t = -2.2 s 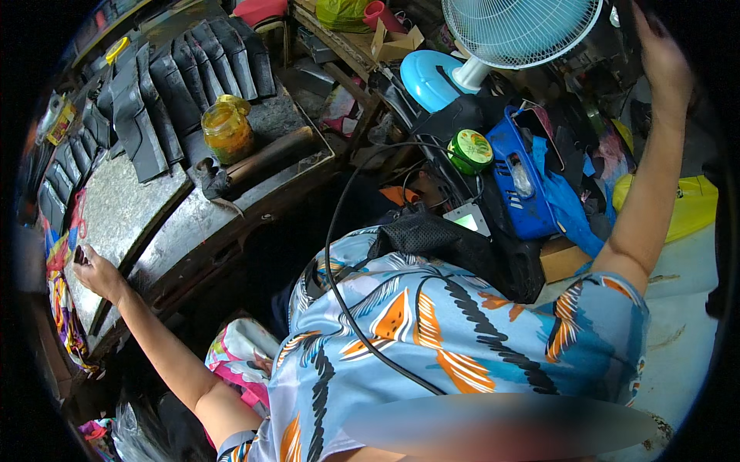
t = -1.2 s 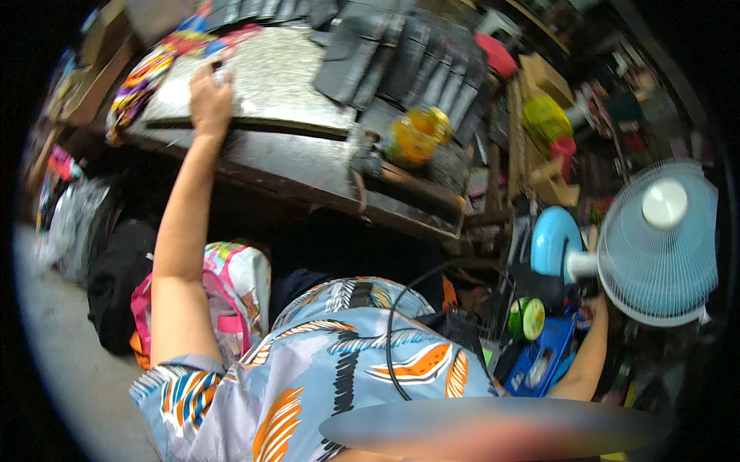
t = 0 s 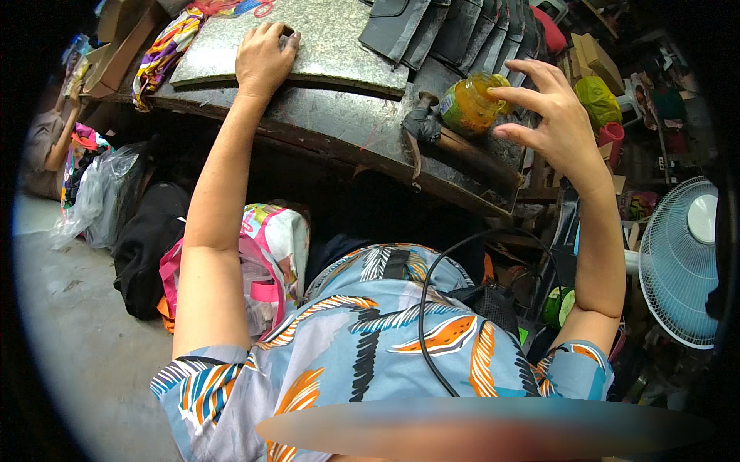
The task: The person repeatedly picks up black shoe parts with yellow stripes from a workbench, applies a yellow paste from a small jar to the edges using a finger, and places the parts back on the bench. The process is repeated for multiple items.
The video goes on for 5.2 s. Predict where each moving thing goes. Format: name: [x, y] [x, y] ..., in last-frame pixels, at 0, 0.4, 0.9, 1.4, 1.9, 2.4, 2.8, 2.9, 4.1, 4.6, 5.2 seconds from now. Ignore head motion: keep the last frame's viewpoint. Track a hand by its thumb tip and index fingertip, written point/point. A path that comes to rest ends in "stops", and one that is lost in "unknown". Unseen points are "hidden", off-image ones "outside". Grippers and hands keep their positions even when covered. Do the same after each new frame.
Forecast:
black shoe part with yellow stripe: [532, 49] [532, 49] [532, 49] [532, 49] [532, 49] [532, 49] [532, 49] [532, 49] [532, 49] [532, 49] [542, 68]
pink and white tote bag: [252, 266] [252, 266] [252, 266] [252, 266] [253, 304] [240, 303] [238, 295] [238, 292] [235, 279] stops
left hand: [297, 35]/[286, 30] [302, 37]/[292, 31] [314, 173]/[319, 153] [219, 112]/[217, 112] [283, 247]/[287, 229] [288, 241]/[286, 241] [276, 243]/[272, 236] [275, 243]/[271, 236] [308, 79]/[296, 51] [314, 84]/[302, 55] [321, 84]/[308, 57]
right hand: [500, 132]/[501, 87] [495, 109]/[504, 75] [507, 136]/[520, 109] [583, 95]/[559, 49] [576, 91]/[555, 40] [590, 82]/[575, 33] [581, 105]/[573, 65] [581, 110]/[574, 70] [605, 69]/[610, 49] [549, 66]/[579, 72] [530, 65]/[574, 60]

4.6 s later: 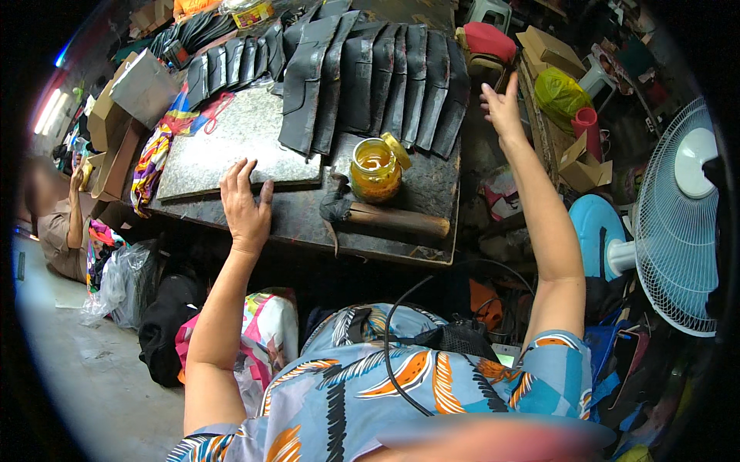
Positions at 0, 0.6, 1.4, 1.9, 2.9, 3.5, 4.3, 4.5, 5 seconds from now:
black shoe part with yellow stripe: [456, 102] [457, 95] [479, 106] [458, 74] [289, 271] [299, 287] [303, 287] [307, 284] [299, 281]
left hand: [269, 182]/[253, 160] [273, 181]/[257, 161] [312, 128]/[300, 94] [282, 153]/[251, 116] [309, 201]/[304, 162] [325, 239]/[323, 189] [325, 227]/[324, 183] [325, 222]/[325, 181] [319, 225]/[319, 181]
right hand: [478, 84]/[514, 75] [461, 92]/[503, 66] [496, 96]/[527, 68] [506, 52]/[528, 7] [383, 148]/[340, 123] [399, 189]/[375, 144] [403, 226]/[359, 193] [395, 241]/[348, 236] [394, 205]/[362, 178]

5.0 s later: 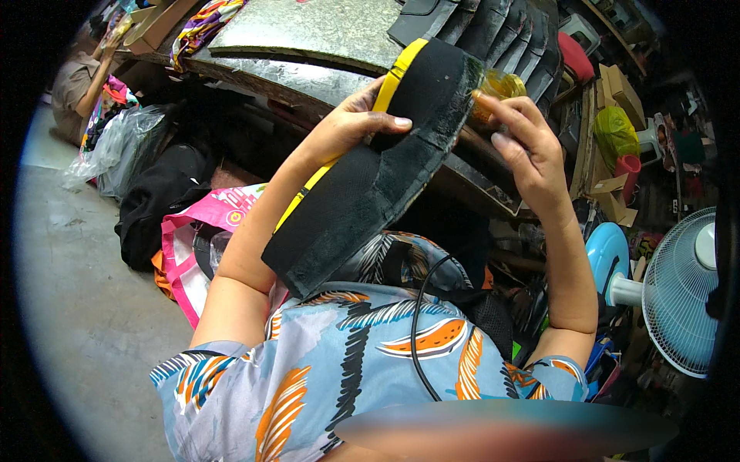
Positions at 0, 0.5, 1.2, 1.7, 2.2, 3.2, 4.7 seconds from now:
black shoe part with yellow stripe: [376, 167] [378, 165] [374, 162] [378, 140] [385, 143] [411, 122] [410, 82]
left hand: [409, 121]/[418, 82] [408, 122]/[416, 85] [396, 120]/[406, 84] [397, 84]/[394, 63] [414, 80]/[409, 57] [426, 33]/outside [386, 98]/[393, 60]
right hand: [499, 137]/[482, 95] [482, 161]/[450, 136] [487, 147]/[463, 126] [489, 111]/[498, 84] [529, 113]/[524, 86] [533, 114]/[471, 85] [477, 104]/[468, 54]

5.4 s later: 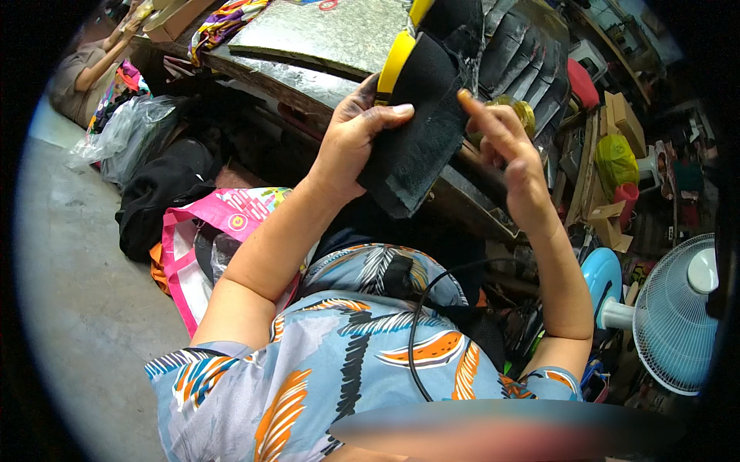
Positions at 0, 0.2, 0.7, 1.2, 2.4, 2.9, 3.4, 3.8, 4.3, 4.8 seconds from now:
black shoe part with yellow stripe: [428, 92] [409, 85] [416, 77] [434, 80] [446, 97] [436, 93] [432, 89] [429, 95] [425, 93] [409, 87]
left hand: [406, 110]/[415, 78] [384, 100]/[389, 71] [402, 97]/[404, 70] [413, 99]/[420, 71] [438, 103]/[444, 77] [427, 95]/[433, 72] [416, 88]/[423, 62] [419, 89]/[424, 68] [411, 86]/[415, 60] [400, 77]/[404, 55]
right hand: [522, 166]/[464, 98] [495, 174]/[491, 132] [511, 132]/[526, 110] [587, 167]/[539, 92] [551, 158]/[473, 114] [490, 207]/[461, 130] [505, 221]/[461, 143] [457, 239]/[445, 157] [464, 224]/[461, 158] [475, 170]/[443, 137]

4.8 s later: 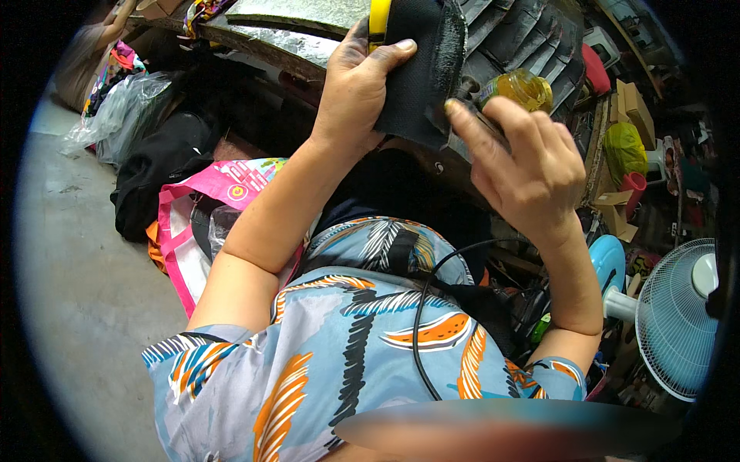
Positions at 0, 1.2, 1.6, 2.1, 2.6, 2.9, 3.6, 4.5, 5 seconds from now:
black shoe part with yellow stripe: [422, 52] [391, 22] [199, 104] hidden hidden [158, 19] outside outside outside
black shoe part with yellow stripe: [573, 67] [573, 67] [573, 67] [573, 67] [573, 67] [573, 67] [573, 67] [573, 67] [610, 84]
left hand: [412, 41]/[417, 19] [415, 42]/[416, 21] [413, 43]/[415, 24] [411, 48]/[414, 21] [343, 36]/[342, 5] [248, 35]/[243, 12] outside [371, 10]/outside [371, 9]/outside
right hand: [491, 144]/[459, 105] [540, 109]/[518, 78] [491, 126]/[450, 109] [526, 93]/[500, 45] [551, 118]/[538, 83] [564, 125]/[589, 102] [557, 123]/[581, 103] [584, 93]/[612, 96] [583, 95]/[616, 89]

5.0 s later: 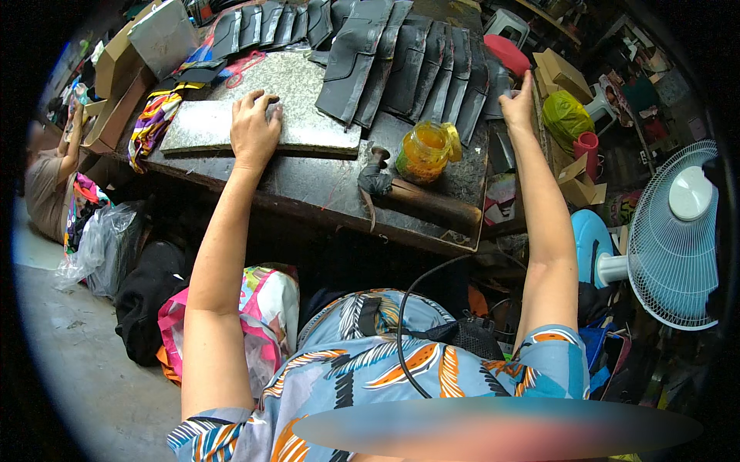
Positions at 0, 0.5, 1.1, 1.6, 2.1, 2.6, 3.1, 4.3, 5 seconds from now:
black shoe part with yellow stripe: [497, 92] [475, 123] [271, 175] [326, 232] [337, 259] [343, 273] [342, 259] [340, 255] [341, 241]
left hand: [278, 108]/[273, 97] [321, 100]/[282, 58] [244, 123]/[227, 99] [326, 179]/[332, 167] [358, 212]/[365, 180] [364, 217]/[368, 176] [360, 202]/[365, 173] [355, 187]/[359, 158] [345, 153]/[350, 130]
right hand: [499, 95]/[528, 71] [531, 91]/[558, 40] [449, 156]/[443, 121] [447, 163]/[455, 127] [511, 169]/[438, 126] [503, 146]/[423, 139] [515, 164]/[428, 142] [500, 169]/[410, 145] [428, 291]/[382, 220]

